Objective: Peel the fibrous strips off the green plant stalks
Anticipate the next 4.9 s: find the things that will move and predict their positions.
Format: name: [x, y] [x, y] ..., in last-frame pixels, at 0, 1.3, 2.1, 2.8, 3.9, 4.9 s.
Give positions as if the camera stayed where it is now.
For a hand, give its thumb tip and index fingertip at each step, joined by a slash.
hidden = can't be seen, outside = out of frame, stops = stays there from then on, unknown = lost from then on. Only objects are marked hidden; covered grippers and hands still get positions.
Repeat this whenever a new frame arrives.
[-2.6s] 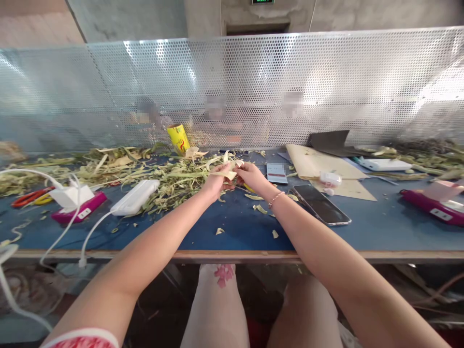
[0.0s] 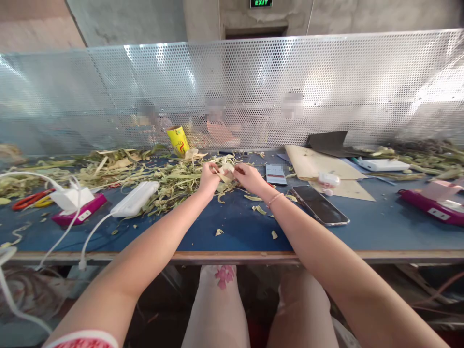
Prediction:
left hand: [229, 171]/[216, 166] [234, 170]/[230, 170] [232, 169]/[227, 171] [237, 172]/[235, 174] [233, 173]/[229, 171] [232, 176]/[226, 174]

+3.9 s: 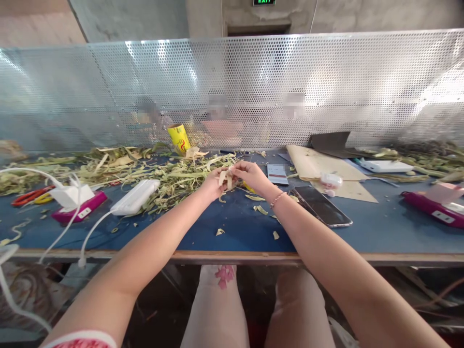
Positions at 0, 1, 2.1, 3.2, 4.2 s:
long pale green husk leaf: hidden hidden hidden [197, 148] [234, 167]
left hand: [235, 172]/[231, 170] [233, 175]/[227, 174] [211, 167]/[212, 164] [199, 156]/[200, 159] [226, 172]/[224, 175]
right hand: [231, 170]/[232, 174] [234, 176]/[228, 171] [247, 171]/[246, 167] [241, 175]/[236, 166] [249, 157]/[249, 161]

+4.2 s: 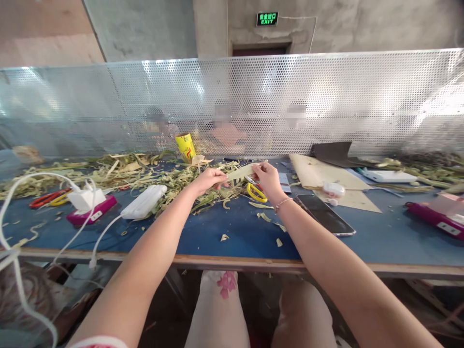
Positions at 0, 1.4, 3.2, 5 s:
long pale green husk leaf: [238, 174] [231, 188] [206, 178] [207, 182]
yellow and red handled scissors: [253, 189] [253, 189] [254, 174] [239, 186]
left hand: [231, 179]/[229, 182] [234, 185]/[234, 184] [208, 164]/[209, 168] [214, 167]/[215, 170]
right hand: [252, 165]/[253, 168] [242, 171]/[245, 177] [253, 169]/[252, 174] [234, 187]/[243, 184]

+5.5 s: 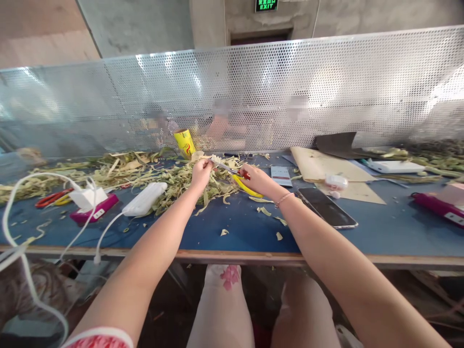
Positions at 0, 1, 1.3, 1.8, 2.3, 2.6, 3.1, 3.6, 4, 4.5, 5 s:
long pale green husk leaf: [207, 178] [226, 185] [226, 184] [229, 179] [231, 174] [229, 177] [214, 174] [217, 176] stops
yellow and red handled scissors: [239, 180] [245, 168] [246, 167] [243, 169] [242, 172] [237, 175] [253, 181] [258, 182] stops
left hand: [212, 162]/[214, 165] [235, 167]/[231, 169] [231, 168]/[229, 170] [234, 168]/[227, 173] [233, 172]/[229, 178] [227, 174]/[226, 179] [213, 168]/[211, 175] [214, 172]/[215, 175] [214, 174]/[215, 175] [215, 175]/[217, 177] [216, 176]/[218, 178]
right hand: [236, 179]/[241, 177] [232, 172]/[241, 176] [234, 172]/[242, 176] [234, 175]/[238, 179] [235, 178]/[241, 182] [230, 181]/[239, 185] [246, 185]/[259, 180] [253, 182]/[252, 179] [254, 185]/[252, 181] stops

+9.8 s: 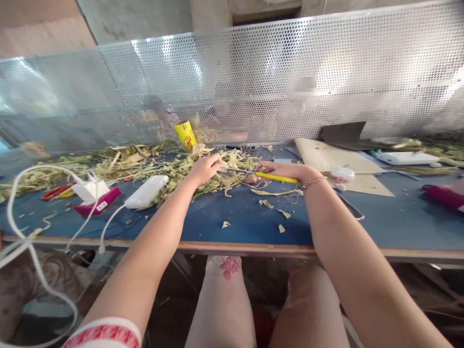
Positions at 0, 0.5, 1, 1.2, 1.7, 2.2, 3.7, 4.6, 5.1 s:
long pale green husk leaf: [222, 166] [222, 166] [222, 167] [222, 167] [216, 160] [229, 172] [230, 173] [227, 174] [237, 182]
left hand: [220, 164]/[220, 167] [219, 164]/[220, 166] [219, 163]/[220, 166] [219, 163]/[220, 166] [213, 157]/[216, 158] [236, 160]/[235, 157] [226, 155]/[226, 162] [218, 154]/[219, 158] [235, 156]/[232, 165]
right hand: [258, 179]/[255, 175] [258, 179]/[254, 175] [259, 180]/[254, 175] [259, 180]/[255, 175] [258, 174]/[259, 171] [236, 156]/[238, 161] [239, 155]/[242, 161] [230, 165]/[236, 172] [236, 159]/[239, 166]

